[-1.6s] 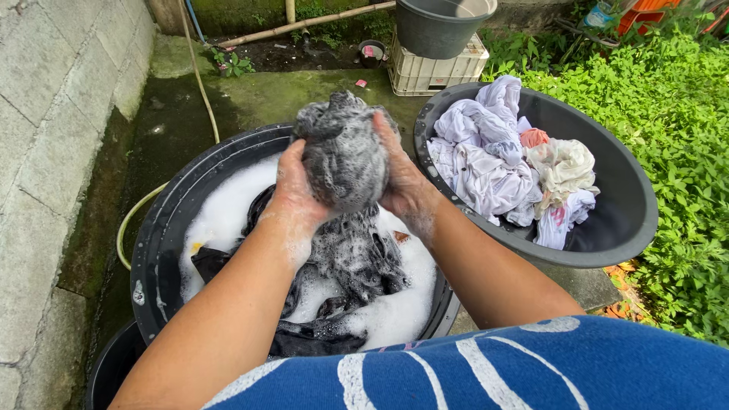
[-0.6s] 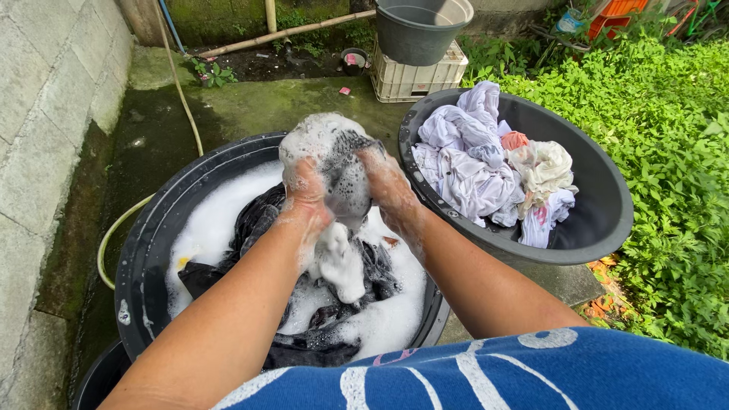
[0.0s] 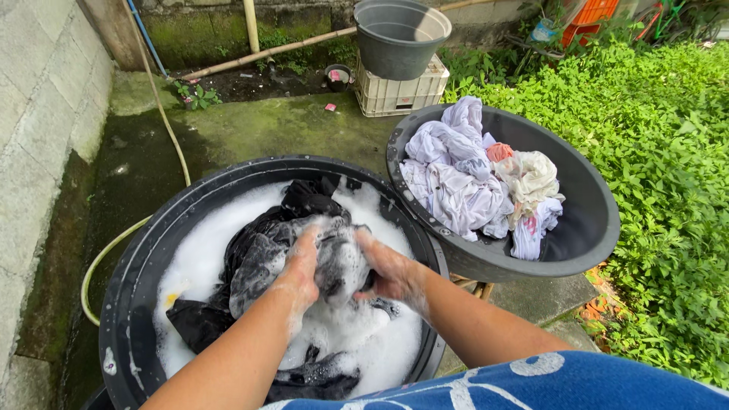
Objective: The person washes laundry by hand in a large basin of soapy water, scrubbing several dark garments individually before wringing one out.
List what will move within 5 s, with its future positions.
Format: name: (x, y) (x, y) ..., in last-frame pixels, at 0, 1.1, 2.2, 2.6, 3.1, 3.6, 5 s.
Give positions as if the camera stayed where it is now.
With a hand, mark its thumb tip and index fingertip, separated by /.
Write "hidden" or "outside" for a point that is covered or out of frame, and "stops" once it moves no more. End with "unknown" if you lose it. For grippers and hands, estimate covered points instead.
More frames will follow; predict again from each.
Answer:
dark grey soapy garment: (319, 268) (318, 280) (301, 287) (303, 285) (316, 276) (315, 282) (288, 285)
left hand: (323, 221)/(343, 238) (342, 247)/(362, 270) (330, 313)/(313, 266) (310, 364)/(318, 300) (299, 329)/(279, 295) outside/(332, 358) (316, 358)/(294, 287)
right hand: (350, 232)/(333, 252) (351, 255)/(342, 278) (347, 256)/(346, 243) (366, 282)/(386, 278) (330, 239)/(338, 221) (363, 257)/(378, 227) (316, 288)/(322, 286)

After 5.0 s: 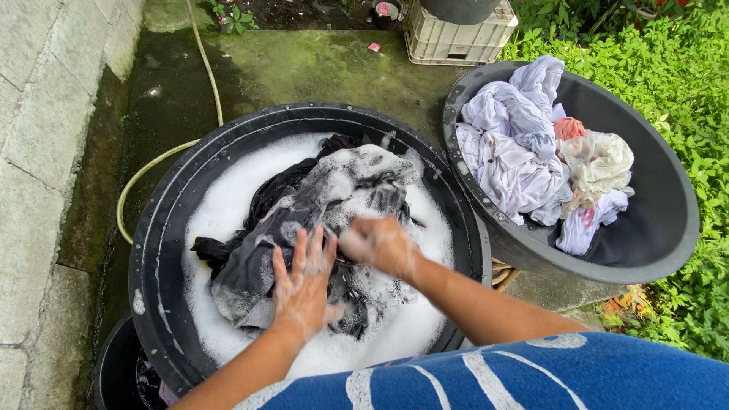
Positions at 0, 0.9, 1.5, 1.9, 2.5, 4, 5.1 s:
dark grey soapy garment: (319, 233) (324, 223) (324, 235) (345, 184) (327, 217) (334, 197) (335, 252)
left hand: (344, 312)/(328, 238) (313, 323)/(350, 293) (361, 283)/(362, 267) (280, 131)/(284, 130) (358, 192)/(372, 193) (270, 84)/(267, 88) (320, 224)/(317, 228)
right hand: (351, 242)/(356, 240) (371, 276)/(377, 284) (354, 295)/(357, 304) (408, 153)/(404, 149) (336, 134)/(349, 166) (406, 121)/(416, 149) (374, 234)/(370, 213)

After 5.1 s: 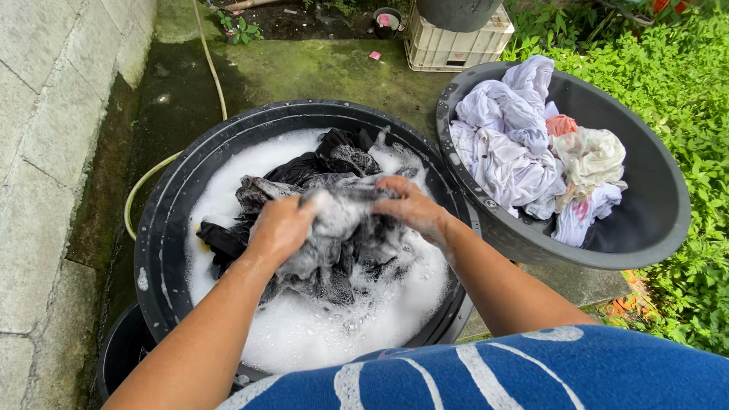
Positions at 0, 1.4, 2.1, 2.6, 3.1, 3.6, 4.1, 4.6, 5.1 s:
dark grey soapy garment: (333, 233) (327, 233) (314, 225) (325, 233) (330, 233) (312, 184) (324, 219) (320, 221) (326, 226)
left hand: (317, 202)/(315, 208) (326, 217)/(313, 224) (328, 172)/(343, 175) (293, 166)/(295, 147) (288, 133)/(327, 136) (253, 57)/(208, 73) (319, 229)/(316, 205) (327, 106)/(310, 116) (312, 109)/(338, 119)
right hand: (368, 211)/(366, 194) (400, 199)/(380, 206) (329, 139)/(344, 154) (373, 173)/(373, 142) (314, 126)/(346, 122) (315, 51)/(330, 40) (398, 215)/(404, 201) (341, 189)/(340, 185) (326, 95)/(330, 100)

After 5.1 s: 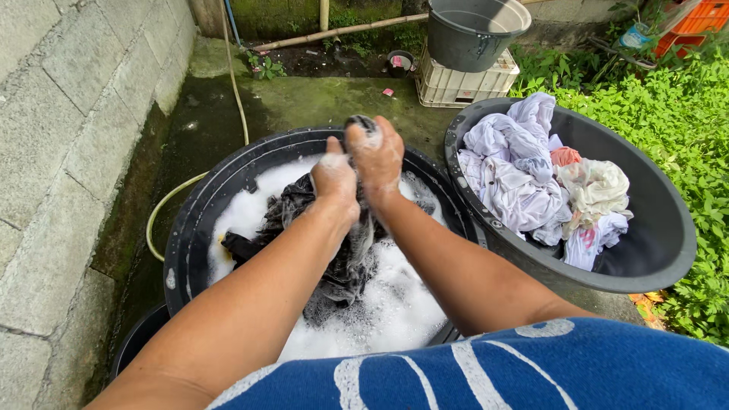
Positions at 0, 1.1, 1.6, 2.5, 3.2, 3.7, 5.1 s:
dark grey soapy garment: (342, 245) (334, 200) (336, 252) (338, 237) (338, 199) (341, 238) (339, 247)
left hand: (333, 141)/(355, 150) (268, 107)/(274, 111) (319, 136)/(344, 141) (321, 143)/(327, 156) (294, 152)/(269, 144) (339, 238)/(331, 244) (331, 232)/(327, 216)
right hand: (347, 128)/(350, 132) (373, 97)/(365, 95) (315, 132)/(330, 146) (337, 165)/(338, 162) (408, 108)/(425, 109) (362, 251)/(354, 217) (309, 204)/(315, 209)

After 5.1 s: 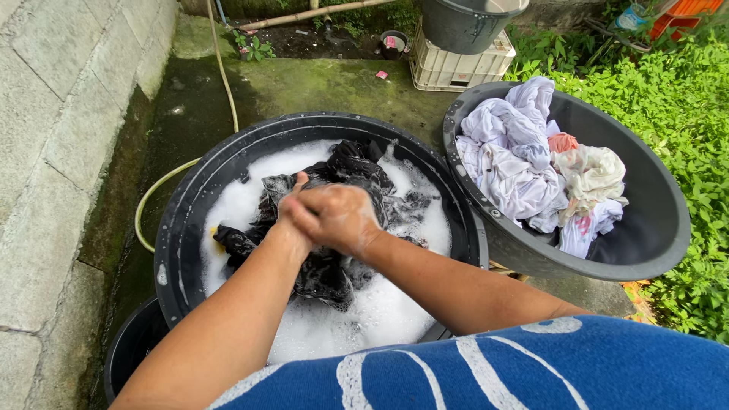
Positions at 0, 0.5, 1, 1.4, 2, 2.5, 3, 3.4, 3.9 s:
dark grey soapy garment: (333, 233) (342, 239) (350, 243) (315, 255) (332, 239) (354, 237) (349, 224) (358, 228) (378, 197)
left hand: (325, 218)/(320, 202) (317, 179)/(322, 196) (344, 196)/(343, 212) (328, 334)/(318, 330) (364, 248)/(339, 221) (321, 162)/(327, 171) (364, 156)/(378, 163) (333, 137)/(349, 143) (350, 191)/(333, 209)
right hand: (302, 190)/(309, 195) (325, 172)/(330, 183) (347, 187)/(354, 183) (346, 305)/(356, 274) (370, 249)/(369, 252) (376, 223)/(380, 236) (383, 152)/(384, 157) (350, 156)/(353, 154) (464, 6)/(456, 33)

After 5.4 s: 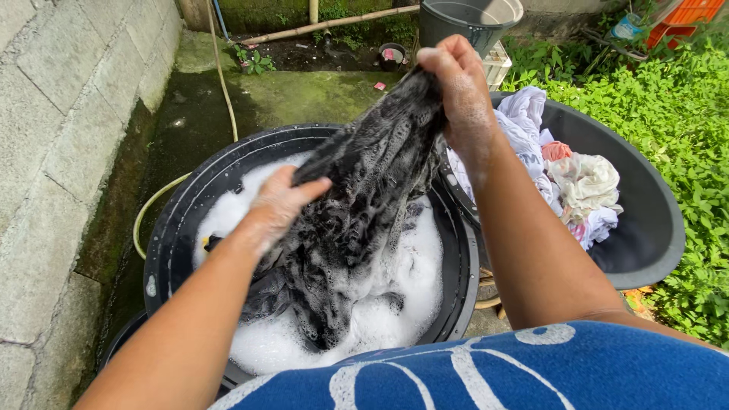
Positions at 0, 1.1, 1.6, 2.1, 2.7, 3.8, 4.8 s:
dark grey soapy garment: (353, 199) (333, 254) (346, 252) (370, 237) (343, 222) (354, 246) (356, 250)
left hand: (332, 190)/(312, 179) (327, 334)/(333, 320) (318, 186)/(345, 190) (357, 175)/(370, 191) (304, 150)/(291, 145) (335, 160)/(351, 179) (349, 169)/(361, 184)
right hand: (412, 61)/(425, 62) (370, 318)/(351, 302) (315, 182)/(321, 188) (370, 109)/(376, 119) (378, 176)/(382, 158) (339, 155)/(354, 155) (331, 171)/(337, 180)

